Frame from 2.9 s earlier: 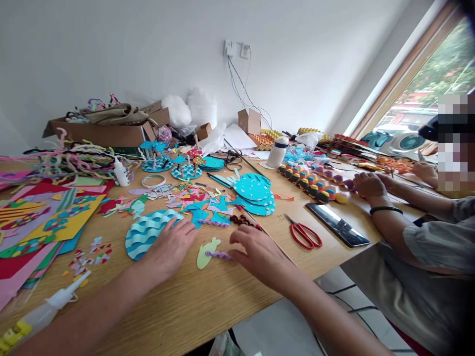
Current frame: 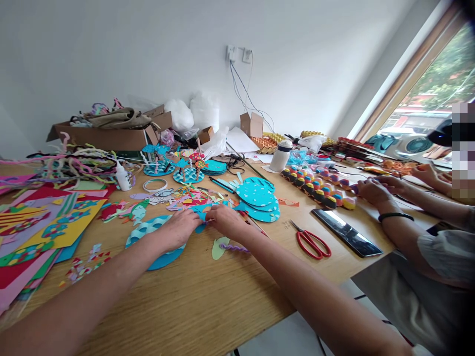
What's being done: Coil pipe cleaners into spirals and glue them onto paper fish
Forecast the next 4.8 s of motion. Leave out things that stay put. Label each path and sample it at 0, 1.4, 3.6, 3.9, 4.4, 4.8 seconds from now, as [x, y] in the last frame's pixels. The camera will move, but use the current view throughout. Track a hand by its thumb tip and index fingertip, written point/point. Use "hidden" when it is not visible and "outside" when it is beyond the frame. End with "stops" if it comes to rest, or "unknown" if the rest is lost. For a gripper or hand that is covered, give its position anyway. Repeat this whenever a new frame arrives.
yellow paper fish: hidden hidden hidden outside [164, 297] [177, 301]
left hand: [197, 225]/[206, 227] [111, 284]/[112, 298] outside outside [164, 296]/[163, 285] [172, 300]/[175, 295]
right hand: [212, 220]/[206, 222] [231, 241]/[230, 250] unknown

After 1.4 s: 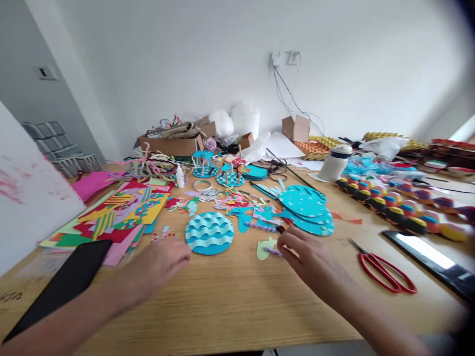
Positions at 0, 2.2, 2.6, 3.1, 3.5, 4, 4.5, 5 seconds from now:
yellow paper fish: hidden hidden [110, 193] [224, 277] [231, 285] [229, 289] [226, 290] [236, 275]
glue bottle with yellow label: hidden [129, 283] [129, 283] [129, 283] [129, 283] [129, 283] [143, 279] [229, 304]
left hand: [184, 256]/[183, 267] [102, 208]/[101, 207] [116, 188]/[114, 194] [223, 276]/[221, 267] [225, 283]/[227, 280] [159, 268]/[168, 258] [153, 276]/[154, 252] [234, 285]/[241, 276]

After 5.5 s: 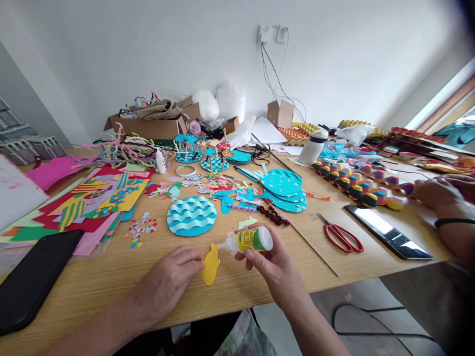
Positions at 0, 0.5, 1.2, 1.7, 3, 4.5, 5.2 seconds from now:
glue bottle with yellow label: [249, 240] [236, 244] [229, 247] [225, 248] [227, 244] [219, 248] [224, 248]
left hand: [193, 267]/[210, 271] [205, 288]/[215, 279] [203, 287]/[214, 279] [204, 288]/[215, 279] [203, 287]/[215, 278] stops
right hand: [247, 247]/[250, 232] [229, 252]/[234, 245] [221, 256]/[230, 256] [216, 252]/[227, 255] [215, 255]/[225, 250] [209, 252]/[220, 254] [213, 252]/[223, 254]

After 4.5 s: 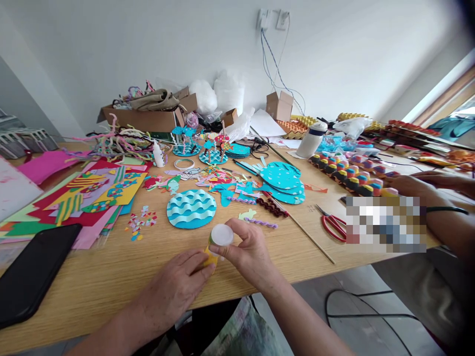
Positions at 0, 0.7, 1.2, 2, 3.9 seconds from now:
glue bottle with yellow label: [220, 238] [225, 238] [222, 236] [228, 239] [89, 278]
left hand: [206, 276]/[217, 268] [203, 275]/[217, 268] [203, 275]/[216, 268] [204, 277]/[217, 267] [110, 269]/[107, 265]
right hand: [211, 243]/[222, 245] [215, 243]/[225, 244] [213, 242]/[224, 242] [216, 246]/[225, 245] [213, 276]/[210, 270]

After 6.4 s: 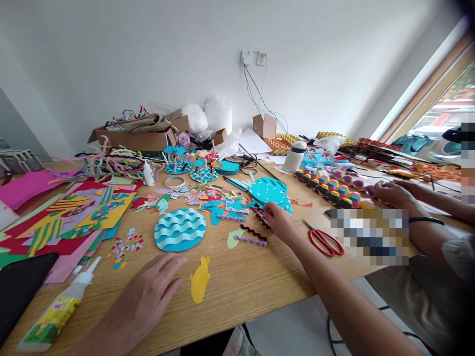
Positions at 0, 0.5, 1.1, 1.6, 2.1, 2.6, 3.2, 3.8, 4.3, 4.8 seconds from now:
dark brown pipe cleaner spiral: [262, 219] [224, 268] [210, 277] [212, 278] [212, 278] [209, 277] stops
left hand: [173, 273]/[188, 262] [176, 279]/[192, 273] [175, 288]/[204, 273] [189, 285]/[208, 276] [187, 284]/[208, 276] [186, 282]/[207, 276] [189, 283]/[206, 278] [190, 284]/[205, 278] [181, 279]/[206, 273] [189, 278]/[207, 278]
right hand: [265, 212]/[262, 211] [231, 269]/[222, 273] [219, 277]/[212, 280] [218, 277]/[211, 279] [217, 277]/[210, 278] [217, 275]/[203, 274] [218, 281]/[203, 279] stops

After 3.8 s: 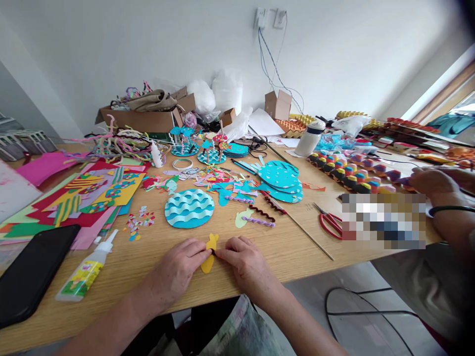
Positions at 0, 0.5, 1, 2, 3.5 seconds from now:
yellow paper fish: [209, 255] [208, 256] [209, 255] [211, 249] [300, 213]
dark brown pipe cleaner spiral: [215, 251] [213, 252] [215, 252] [223, 248] [312, 214]
left hand: [201, 257]/[214, 253] [192, 252]/[215, 248] [199, 252]/[216, 253] [192, 252]/[195, 236] [196, 262]/[205, 251]
right hand: [226, 256]/[213, 255] [225, 258]/[212, 254] [224, 258]/[212, 254] [235, 248]/[220, 243] [311, 220]/[303, 218]

